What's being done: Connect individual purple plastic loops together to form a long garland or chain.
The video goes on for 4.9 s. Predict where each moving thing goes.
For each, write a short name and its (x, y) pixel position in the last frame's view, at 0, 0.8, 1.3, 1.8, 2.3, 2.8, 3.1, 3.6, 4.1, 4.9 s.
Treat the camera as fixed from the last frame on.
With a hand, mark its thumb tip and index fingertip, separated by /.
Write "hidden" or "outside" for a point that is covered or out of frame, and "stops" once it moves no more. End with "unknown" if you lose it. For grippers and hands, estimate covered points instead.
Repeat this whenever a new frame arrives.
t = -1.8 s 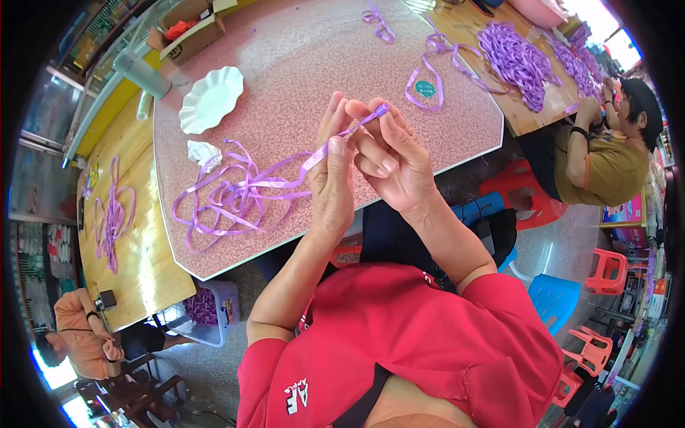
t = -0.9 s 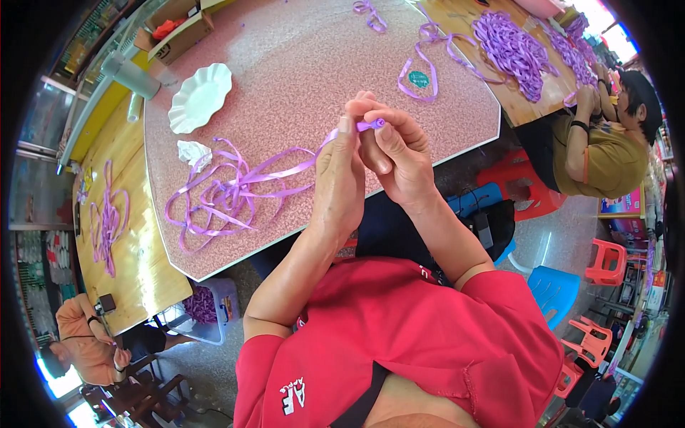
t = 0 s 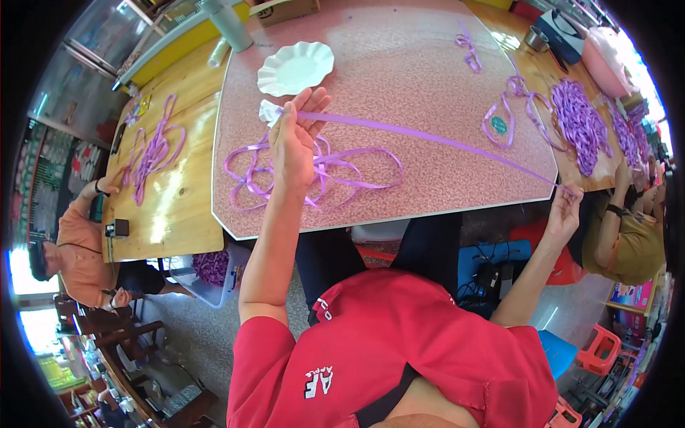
purple ribbon loop: (417, 134) (364, 151) (416, 180) (409, 190) (401, 182) (398, 185) stops
left hand: (286, 102)/(310, 89) (414, 157)/(405, 170) (417, 153)/(414, 141) (404, 133)/(404, 122) (380, 108)/(382, 100) (377, 112)/(377, 105) (381, 116)/(380, 110) (383, 128)/(381, 123) (384, 124)/(379, 119) (379, 122)/(375, 116)
right hand: (581, 196)/(581, 189) (426, 156)/(417, 143) (425, 148)/(420, 140) (433, 130)/(425, 117) (399, 105)/(392, 98) (392, 109)/(389, 103) (392, 117)/(391, 108) (398, 128)/(393, 120) (395, 120)/(389, 111) (394, 118)/(386, 106)

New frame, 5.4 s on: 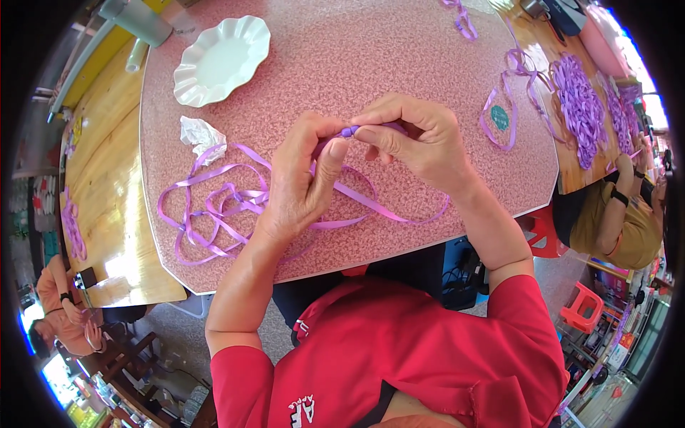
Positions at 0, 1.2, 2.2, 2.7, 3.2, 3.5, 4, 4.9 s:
purple ribbon loop: (375, 205) (373, 207) (372, 209) (367, 203) (342, 225) stops
purple ribbon strip: (461, 19) (461, 19) (461, 19) (461, 19) (461, 19) (461, 19) (461, 19) (504, 71)
left hand: (346, 140)/(341, 129) (334, 145)/(343, 148) (328, 139)/(347, 150) (305, 159)/(304, 146) outside outside (253, 414)/(303, 410) (223, 264)/(239, 105)
right hand: (365, 136)/(355, 123) (354, 157)/(351, 138) (353, 149)/(350, 139) (382, 105)/(364, 94) (373, 81)/(363, 72) (361, 91)/(354, 82) (397, 38)/(391, 32) (499, 21)/(484, 35)

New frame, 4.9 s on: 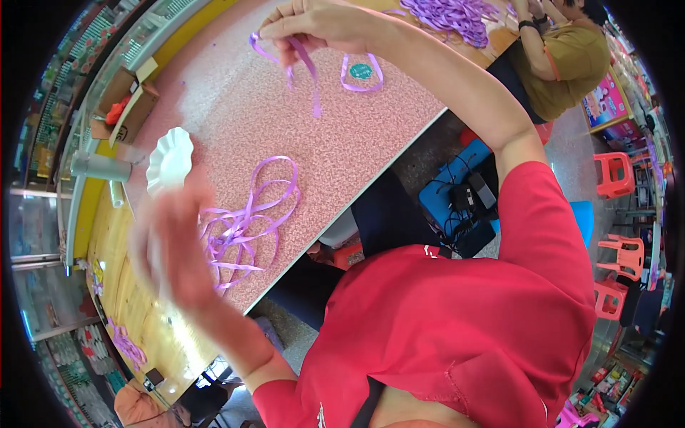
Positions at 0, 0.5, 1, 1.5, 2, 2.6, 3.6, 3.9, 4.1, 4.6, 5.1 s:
purple ribbon strip: (294, 51) (299, 80) (323, 138) (352, 102) (358, 103) (353, 99) (360, 102) (360, 101) (362, 99) (355, 109) (355, 111)
left hand: (170, 215)/(161, 162) (243, 166)/(257, 165) (230, 213)/(237, 213) (249, 161)/(252, 165) (201, 167)/(182, 166) (256, 150)/(269, 157) (267, 157)/(281, 163) (273, 168)/(277, 168) (280, 174)/(275, 171) (267, 170)/(261, 167) (282, 174)/(271, 172)
right hand: (268, 31)/(274, 44) (354, 23)/(349, 29) (359, 62)/(352, 49) (262, 159)/(257, 154) (276, 135)/(275, 132) (275, 152)/(265, 145) (286, 159)/(281, 152) (287, 160)/(277, 155) (283, 146)/(275, 141) (279, 160)/(279, 159) (276, 160)/(277, 168)

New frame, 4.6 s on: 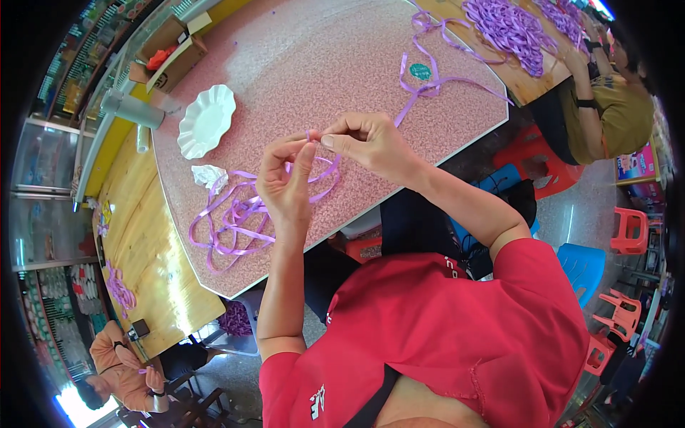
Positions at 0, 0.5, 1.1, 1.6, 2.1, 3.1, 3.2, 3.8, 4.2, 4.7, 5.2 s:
purple ribbon strip: (408, 107) (408, 109) (404, 109) (403, 108) (403, 110) (398, 120) stops
left hand: (308, 148)/(303, 144) (322, 156)/(312, 151) (295, 140)/(307, 137) (312, 148)/(307, 141) (319, 148)/(310, 146) (311, 151)/(301, 152) (310, 151)/(300, 152) (312, 150)/(300, 148) (314, 144)/(300, 144) (323, 147)/(312, 143) (313, 147)/(308, 141)
right hand: (323, 140)/(322, 140) (320, 140)/(319, 148) (326, 146)/(320, 139) (329, 145)/(320, 138) (325, 143)/(325, 139) (317, 136)/(314, 147) (317, 137)/(314, 147) (319, 123)/(315, 133) (317, 130)/(312, 135) (326, 141)/(327, 140) (321, 134)/(318, 139)

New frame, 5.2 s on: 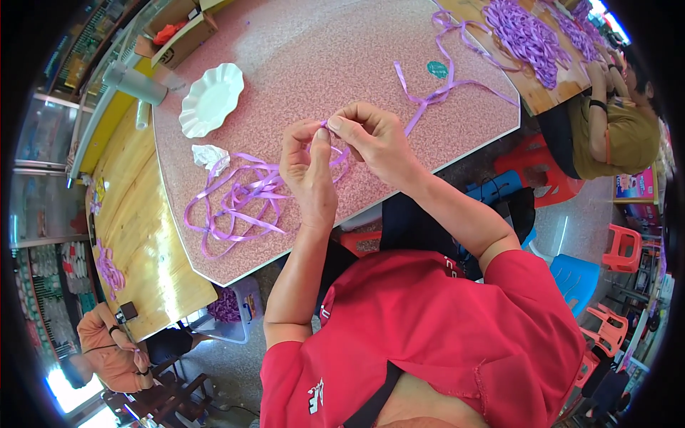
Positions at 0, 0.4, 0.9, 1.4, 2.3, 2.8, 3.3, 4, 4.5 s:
purple ribbon strip: (417, 116) (418, 114) (422, 113) (422, 111) (421, 109) (404, 172) (422, 117) (421, 103) (425, 92)
left hand: (325, 134)/(319, 128) (326, 134)/(321, 126) (329, 141)/(329, 137) (327, 140)/(317, 136) (343, 146)/(334, 142) (342, 145)/(332, 132) (330, 188)/(327, 187) (357, 147)/(358, 144) (285, 168)/(289, 166)
right hand: (335, 122)/(331, 126) (335, 123)/(331, 124) (336, 119)/(339, 133) (341, 139)/(337, 132) (351, 142)/(348, 135) (356, 143)/(353, 135) (355, 179)/(354, 173) (508, 58)/(492, 47) (507, 63)/(498, 56)

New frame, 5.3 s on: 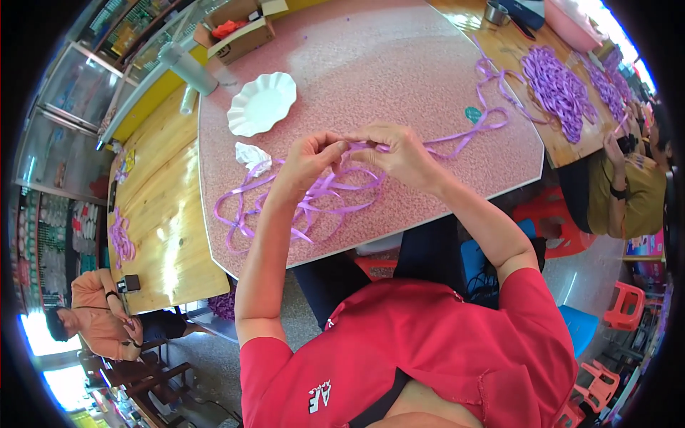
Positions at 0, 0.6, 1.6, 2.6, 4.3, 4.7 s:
purple ribbon strip: (439, 140) (392, 157) (442, 137) (439, 143) (423, 151) (434, 148)
left hand: (349, 144)/(353, 147) (275, 124)/(261, 120) (362, 163)/(358, 164) (361, 174)/(362, 174) (366, 173)/(367, 173) (360, 170)/(368, 164)
right hand: (358, 153)/(347, 137) (369, 123)/(371, 125) (371, 167)/(364, 158) (377, 180)/(375, 171) (380, 171)/(378, 169) (386, 179)/(384, 172)

